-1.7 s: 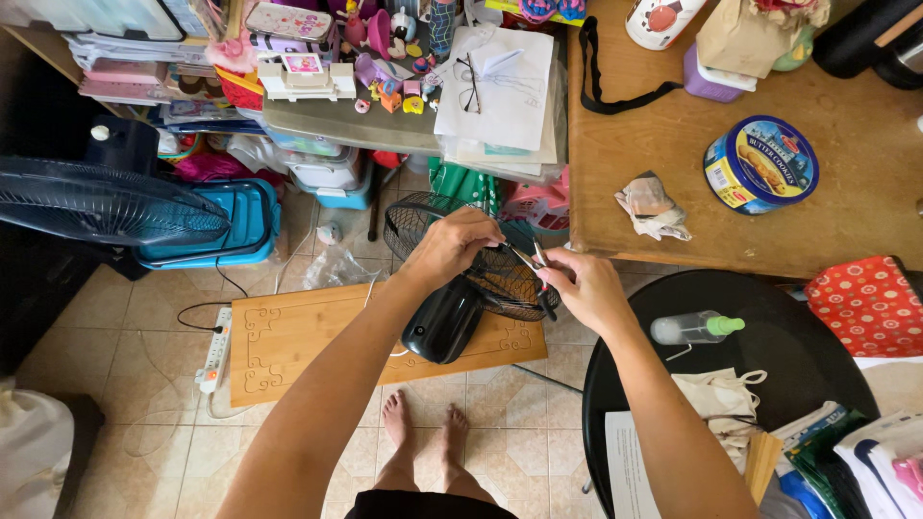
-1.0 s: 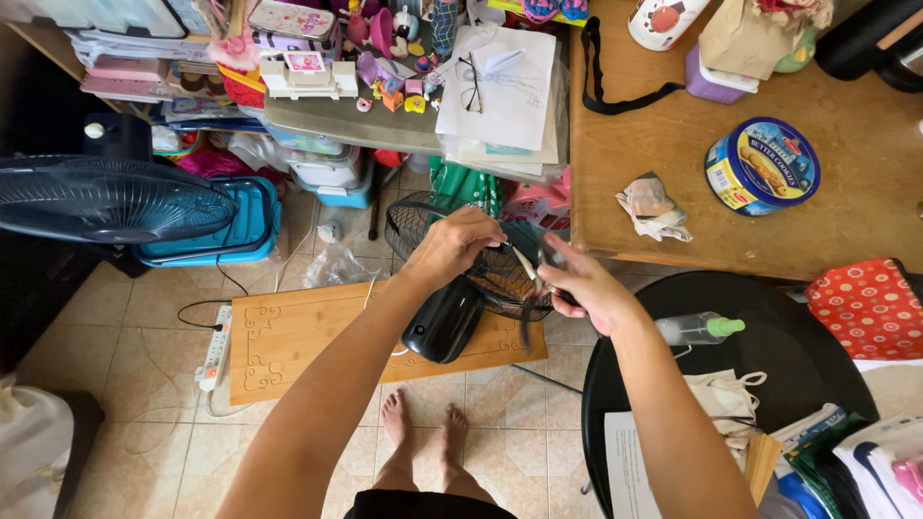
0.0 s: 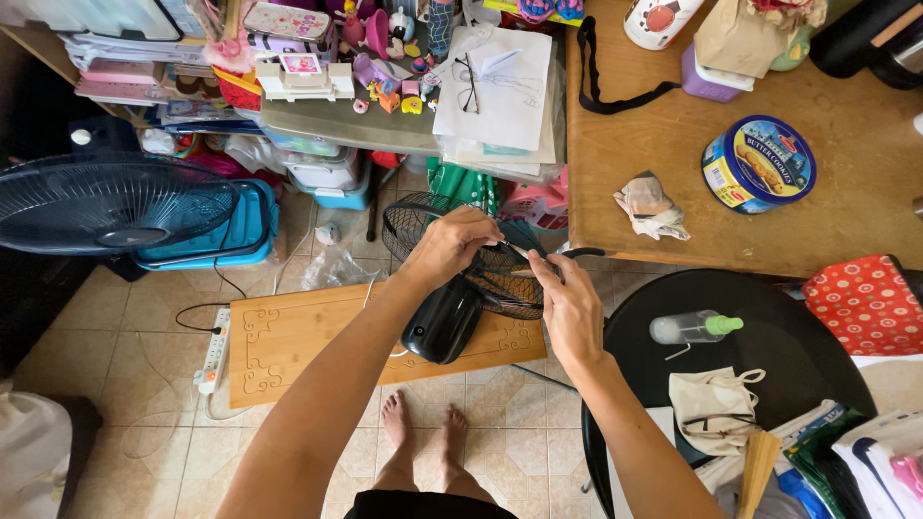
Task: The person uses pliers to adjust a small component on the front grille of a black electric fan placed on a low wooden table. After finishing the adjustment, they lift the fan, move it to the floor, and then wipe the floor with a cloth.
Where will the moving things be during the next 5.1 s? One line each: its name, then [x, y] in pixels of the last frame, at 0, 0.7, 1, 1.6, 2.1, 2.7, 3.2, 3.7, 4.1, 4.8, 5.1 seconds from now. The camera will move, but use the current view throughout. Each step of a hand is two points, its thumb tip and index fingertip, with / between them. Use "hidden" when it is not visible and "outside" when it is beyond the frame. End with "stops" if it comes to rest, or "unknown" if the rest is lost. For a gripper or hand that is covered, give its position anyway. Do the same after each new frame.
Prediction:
black-handled needle-nose pliers: [548, 265] [548, 264] [548, 266] [543, 270] [538, 287] [541, 283] [542, 273] [542, 272] [541, 274] [539, 273] [536, 281]
right hand: [552, 285]/[531, 251] [554, 286]/[532, 253] [552, 287]/[531, 254] [540, 275]/[533, 252] [543, 274]/[536, 240] [536, 283]/[536, 265] [535, 276]/[534, 261] [537, 277]/[537, 262] [537, 276]/[536, 266] [533, 274]/[534, 260] [529, 268]/[520, 255]

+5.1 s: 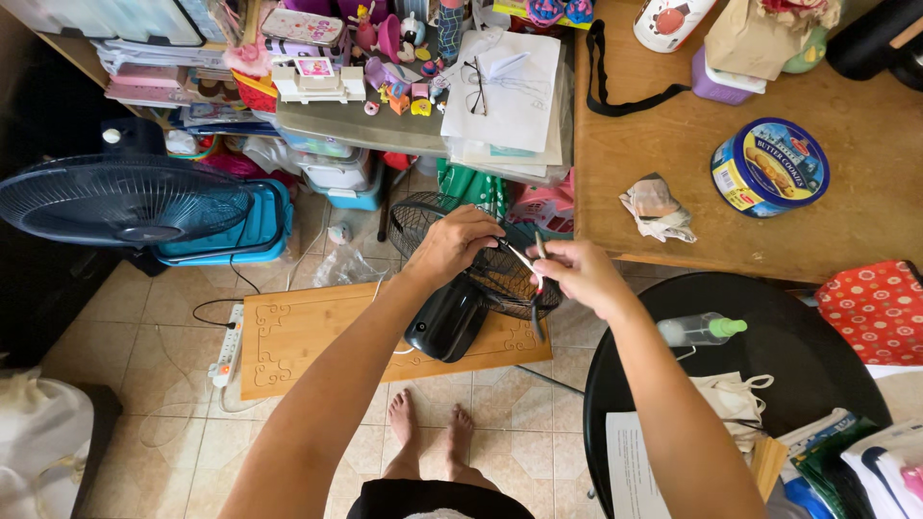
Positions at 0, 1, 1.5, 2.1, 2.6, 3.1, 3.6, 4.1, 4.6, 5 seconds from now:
right hand: [532, 264]/[523, 251] [542, 279]/[529, 252] [546, 281]/[529, 250] [545, 264]/[534, 233] [536, 274]/[538, 254] [535, 271]/[538, 253] [545, 265]/[537, 237] [543, 274]/[538, 253] [550, 279]/[528, 252] [537, 274]/[526, 253]

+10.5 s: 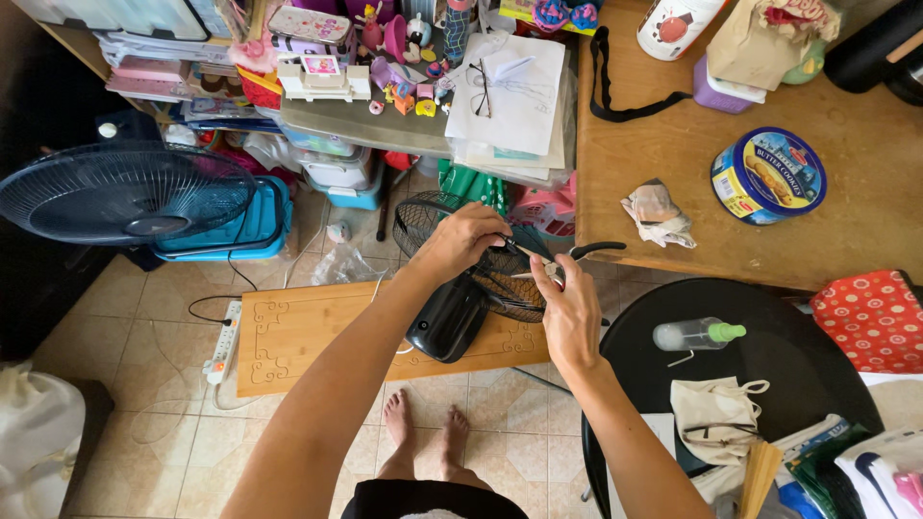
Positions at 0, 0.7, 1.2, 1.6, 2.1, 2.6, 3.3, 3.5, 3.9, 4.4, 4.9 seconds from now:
black-handled needle-nose pliers: [554, 268] [546, 265] [545, 271] [542, 276] [590, 240] [546, 210] [526, 261] [547, 226] [546, 244] [559, 277] [564, 282]
black electric table fan: [469, 278] [469, 277] [468, 277] [468, 276] [470, 274] [471, 259] [444, 263] [450, 268] [445, 288] [451, 288] [455, 274]
left hand: [501, 243]/[506, 234] [501, 242]/[506, 233] [500, 243]/[505, 233] [501, 243]/[507, 233] [447, 218]/[430, 191] [480, 206]/[422, 236] [437, 222]/[415, 202] [436, 222]/[435, 195] [465, 270]/[482, 233] [366, 263]/[333, 269] [362, 260]/[369, 267]
right hand: [556, 291]/[531, 257] [547, 279]/[532, 254] [541, 268]/[533, 251] [544, 269]/[530, 265] [579, 245]/[584, 231] [528, 205]/[541, 196] [506, 263]/[507, 253] [529, 224]/[535, 214] [526, 236]/[534, 239] [538, 252]/[540, 265] [550, 256]/[546, 266]

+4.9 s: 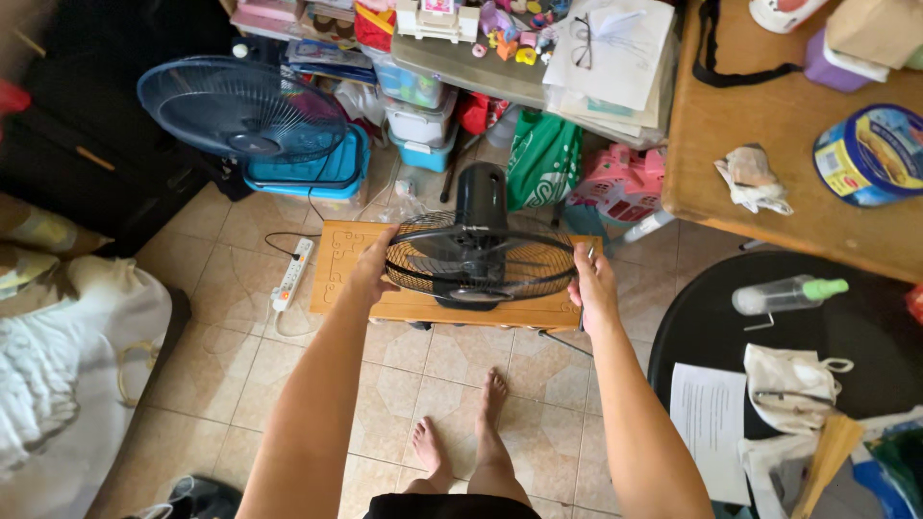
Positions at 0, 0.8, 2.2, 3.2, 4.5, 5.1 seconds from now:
black-handled needle-nose pliers: [588, 274] [718, 330] [695, 300] stops
black electric table fan: [479, 252] [474, 253] [474, 253] [474, 253] [474, 253] [486, 205]
crumpled stained white cloth: [753, 179] [753, 179] [751, 152] [692, 349] [497, 320] [471, 244]
left hand: [393, 228]/[400, 238] [669, 321]/[647, 312] [630, 238]/[637, 210] [613, 350]/[619, 302] [480, 323]/[468, 303] [450, 291]/[433, 250]
right hand: [581, 247]/[576, 258] [734, 306]/[715, 292] [660, 200]/[682, 175] [620, 306]/[610, 290] [507, 324]/[506, 302] [503, 255]/[501, 242]

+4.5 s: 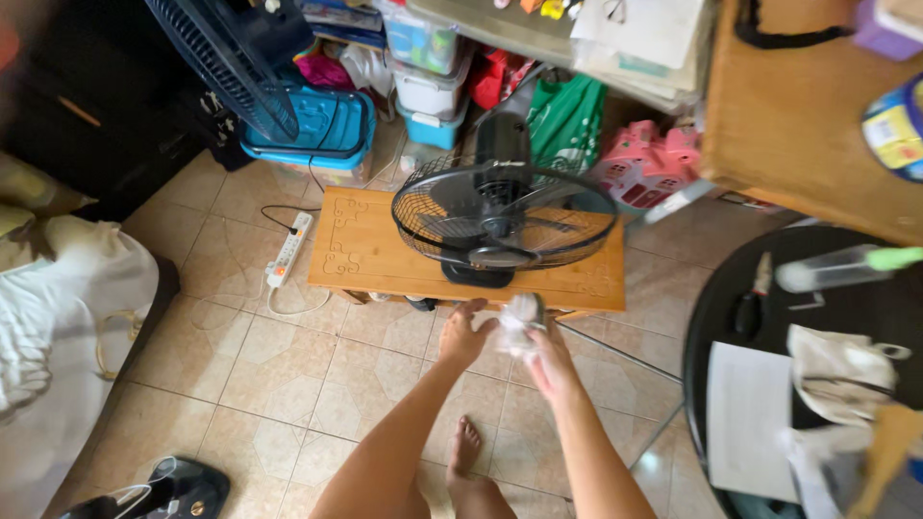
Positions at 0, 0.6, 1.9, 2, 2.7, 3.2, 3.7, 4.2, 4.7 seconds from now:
black electric table fan: [502, 209] [510, 194] [554, 193] [554, 193] [574, 211] [579, 214] [579, 214] [534, 239] [513, 243]
crumpled stained white cloth: [519, 323] [526, 241] [505, 244] [485, 231] [510, 263] [488, 270] [465, 278] [631, 234] [609, 235]
left hand: [495, 323]/[483, 301] [464, 287]/[449, 242] [439, 248]/[453, 256] [436, 246]/[454, 258] [475, 289]/[460, 255] [468, 290]/[454, 256] [445, 280]/[446, 265] [422, 230]/[443, 238] [408, 242]/[434, 249]
right hand: [524, 326]/[524, 302] [522, 252]/[521, 237] [497, 244]/[494, 234] [469, 234]/[469, 229] [504, 269]/[497, 254] [491, 281]/[487, 270] [480, 292]/[458, 280] [639, 232]/[646, 216] [624, 230]/[616, 214]

